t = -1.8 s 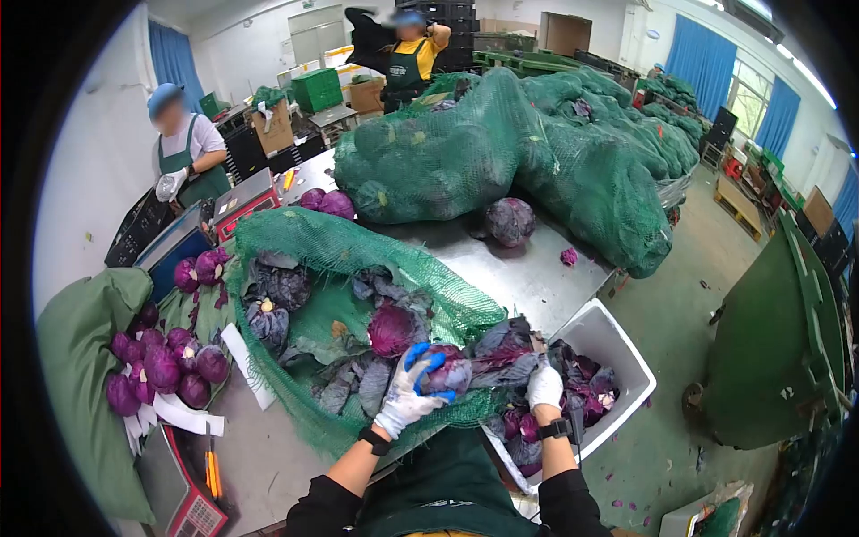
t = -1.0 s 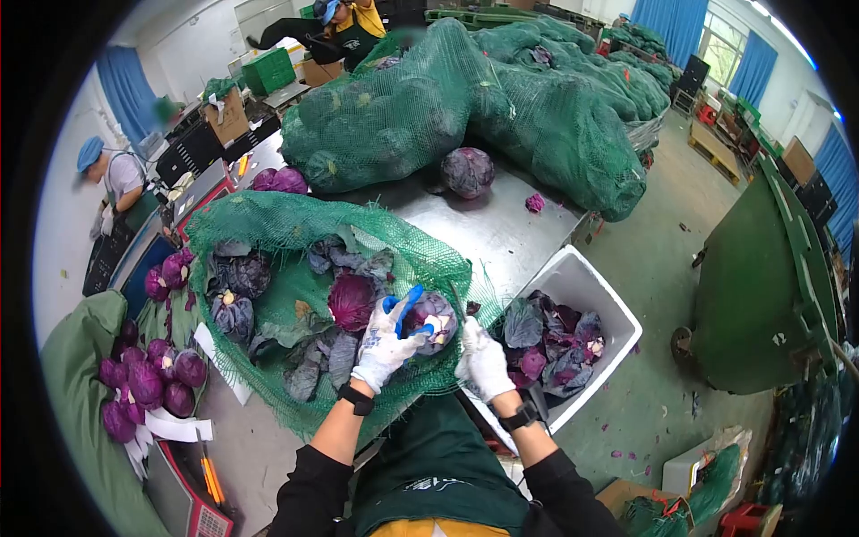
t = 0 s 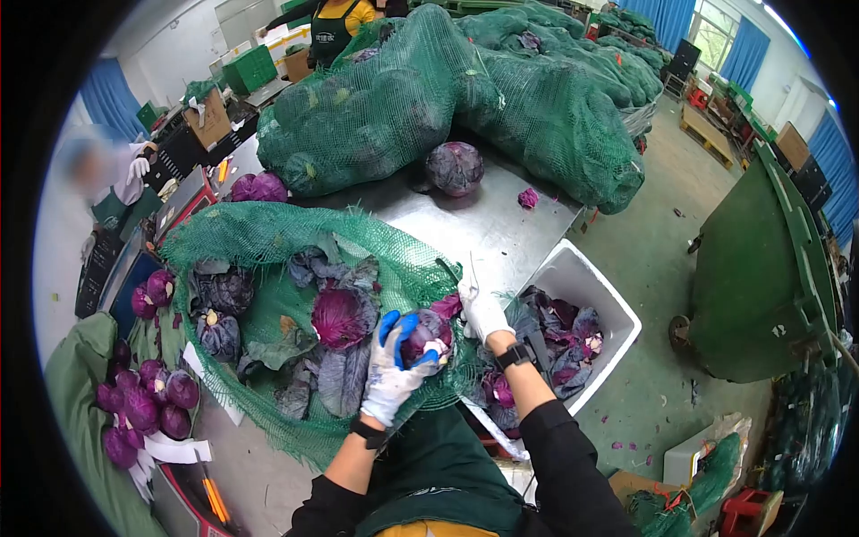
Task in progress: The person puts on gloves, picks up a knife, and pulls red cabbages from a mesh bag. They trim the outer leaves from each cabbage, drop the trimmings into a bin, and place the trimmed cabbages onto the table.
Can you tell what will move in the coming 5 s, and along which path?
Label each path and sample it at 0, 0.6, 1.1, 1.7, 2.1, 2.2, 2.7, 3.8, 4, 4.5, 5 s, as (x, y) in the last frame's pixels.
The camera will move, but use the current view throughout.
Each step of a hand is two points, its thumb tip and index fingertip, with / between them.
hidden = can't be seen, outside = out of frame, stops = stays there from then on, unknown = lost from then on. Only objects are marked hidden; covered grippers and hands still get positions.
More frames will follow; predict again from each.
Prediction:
knife: (450, 274) (443, 304) (498, 303) (439, 292) (525, 280) (522, 273) (535, 293) (453, 302) (524, 304) (455, 311) (463, 312)
red cabbage: (424, 340) (417, 341) (399, 353) (405, 342) (398, 329) (405, 331) (396, 333) (438, 336) (422, 340) (424, 355) (429, 360)
left hand: (434, 357)/(411, 317) (423, 351)/(394, 314) (399, 371)/(384, 327) (413, 355)/(386, 319) (377, 334)/(373, 295) (388, 339)/(383, 298) (364, 332)/(393, 310) (457, 364)/(448, 309) (421, 343)/(416, 306) (406, 378)/(393, 339) (443, 394)/(436, 338)
right hand: (461, 289)/(465, 297) (444, 331)/(449, 332) (477, 314)/(485, 314) (426, 324)/(430, 329) (515, 304)/(541, 296) (494, 306)/(520, 293) (517, 307)/(537, 302) (462, 335)/(467, 333) (507, 334)/(517, 332) (444, 347)/(446, 338) (455, 347)/(460, 349)

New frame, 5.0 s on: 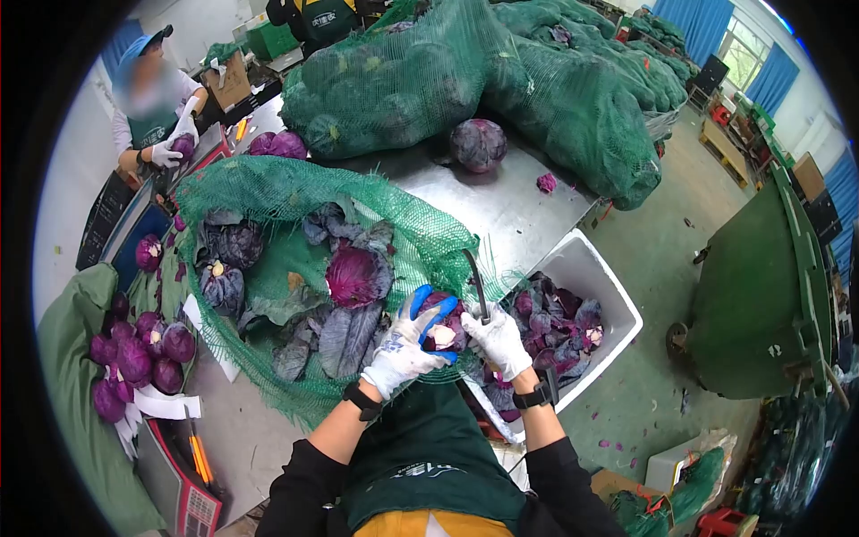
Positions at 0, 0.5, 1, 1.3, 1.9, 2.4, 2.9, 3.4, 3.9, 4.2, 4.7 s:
knife: (476, 282) (556, 278) (446, 268) (327, 324) (355, 374) (353, 374) (400, 322) (392, 357) (339, 318) (348, 260) (401, 265)
red cabbage: (439, 325) (405, 303) (251, 298) (344, 342) (360, 366) (368, 370) (379, 365) (387, 352) (364, 336) (299, 325) (163, 301)
left hand: (449, 362)/(448, 304) (373, 318)/(377, 283) (184, 329)/(197, 294) (277, 358)/(280, 315) (297, 388)/(309, 341) (314, 396)/(320, 347) (331, 385)/(338, 339) (370, 386)/(355, 326) (337, 385)/(308, 323) (232, 358)/(223, 308) (150, 288)/(143, 284)
right hand: (465, 315)/(469, 318) (530, 301)/(536, 306) (427, 302)/(430, 291) (340, 368)/(338, 331) (370, 390)/(380, 386) (366, 406)/(386, 393) (408, 356)/(417, 369) (392, 377)/(399, 355) (347, 360)/(360, 325) (347, 305)/(353, 305) (510, 294)/(516, 287)

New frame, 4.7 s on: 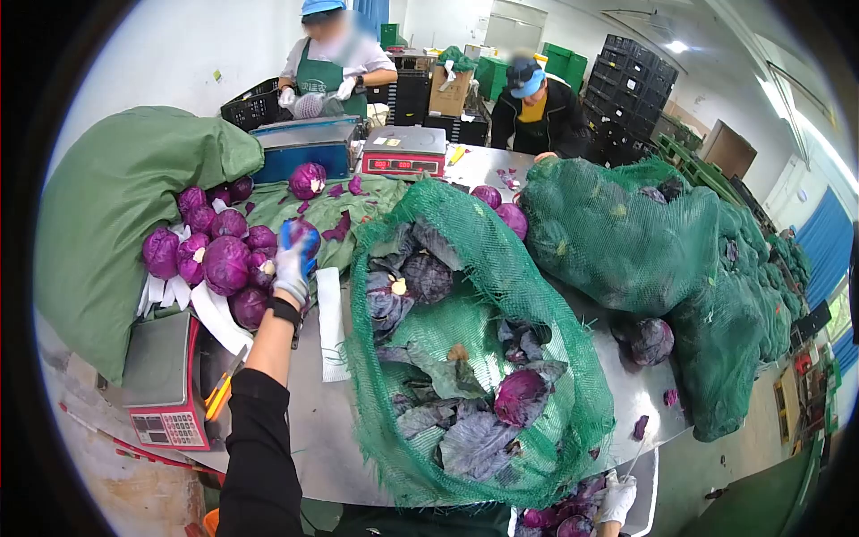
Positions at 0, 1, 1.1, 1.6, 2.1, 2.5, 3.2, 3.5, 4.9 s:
knife: (590, 429) (624, 460) (605, 456) (597, 472) (559, 434) (546, 402) (613, 453) (624, 451) (560, 447)
red cabbage: (298, 240) (346, 193) stops
red cabbage: (387, 301) (387, 301) (382, 298) (402, 310) (430, 360) (435, 356) (575, 459) (590, 457) (551, 450)
left hand: (315, 236)/(305, 220) (388, 315)/(393, 281) (400, 328)/(406, 306) (435, 335)/(440, 299) (446, 358)/(450, 316) (420, 318)/(438, 313) (569, 472)/(587, 446) (586, 475)/(603, 444) (551, 451)/(564, 425)
right hand: (611, 473)/(618, 471) (611, 477)/(604, 486) (592, 479)/(587, 486) (585, 492)/(580, 498) (542, 457)/(539, 458) (510, 437)/(533, 412) (587, 462)/(596, 461) (602, 466)/(601, 465) (559, 464)/(558, 461)

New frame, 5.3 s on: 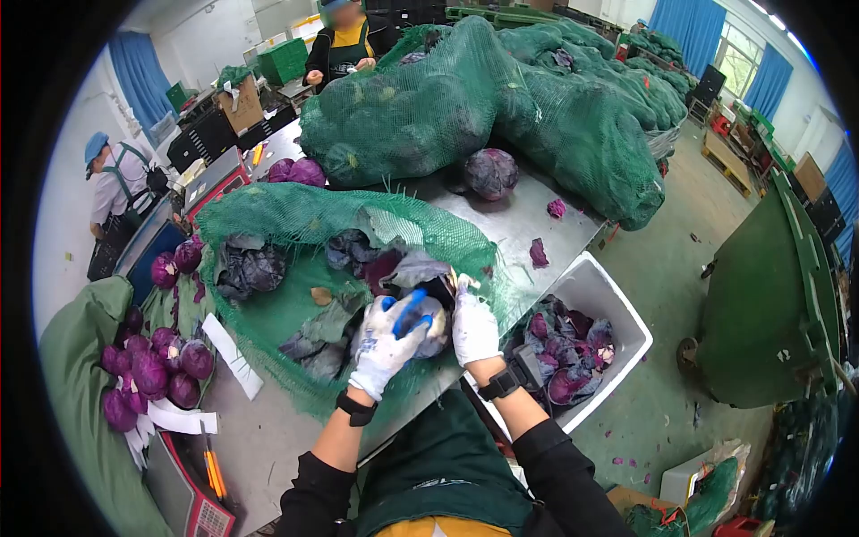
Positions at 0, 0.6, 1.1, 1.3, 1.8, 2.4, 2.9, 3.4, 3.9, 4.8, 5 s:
knife: (450, 287) (470, 305) (484, 318) (488, 311) (503, 287) (481, 325) (478, 373) (498, 307) (494, 314) (494, 302) (508, 294)
red cabbage: (417, 324) (435, 326) (458, 326) (461, 328) (444, 338) (438, 330) (438, 326) (442, 331) (447, 334) (455, 328) (471, 330)
bunch of outer cabbage leaves: (419, 273) (518, 351) hidden hidden hidden hidden hidden hidden hidden hidden hidden
left hand: (426, 328)/(416, 297) (432, 323)/(422, 292) (479, 339)/(465, 304) (479, 335)/(461, 302) (437, 349)/(421, 314) (439, 326)/(426, 297) (437, 313)/(421, 293) (450, 329)/(429, 302) (458, 353)/(440, 307) (459, 340)/(449, 298) (478, 335)/(467, 294)
right hand: (459, 307)/(464, 279) (521, 335)/(524, 331) (480, 343)/(481, 339) (484, 338)/(485, 322) (510, 298)/(497, 318) (488, 359)/(489, 336) (485, 386)/(482, 364) (489, 332)/(486, 333) (482, 334)/(483, 326) (467, 333)/(479, 322) (481, 323)/(497, 319)

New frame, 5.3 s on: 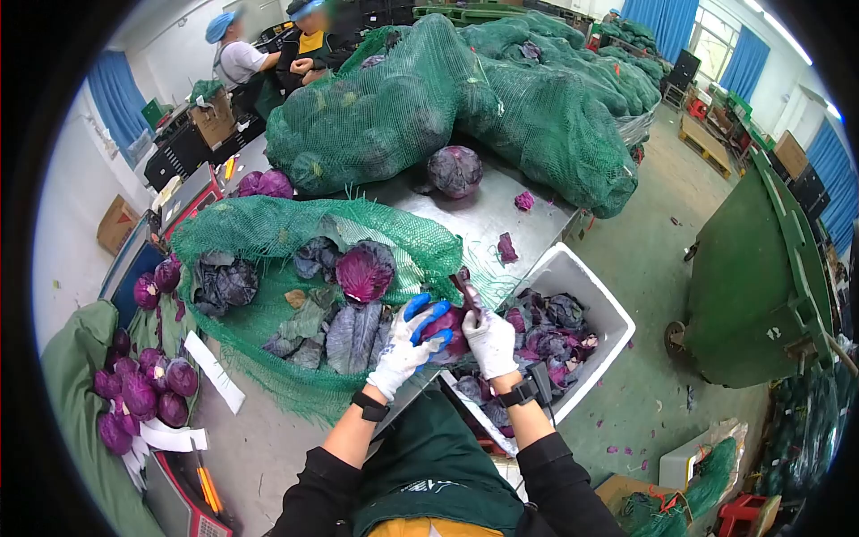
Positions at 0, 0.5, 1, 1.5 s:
knife: (466, 295) (511, 299) (461, 292) (487, 292)
red cabbage: (442, 333) (434, 327) (419, 330) (407, 333)
left hand: (440, 337)/(438, 307) (448, 340)/(432, 298) (395, 318)/(396, 292) (374, 322)/(418, 311)
right hand: (468, 311)/(475, 319) (502, 320)/(503, 329) (448, 329)/(462, 323) (469, 329)/(483, 304)

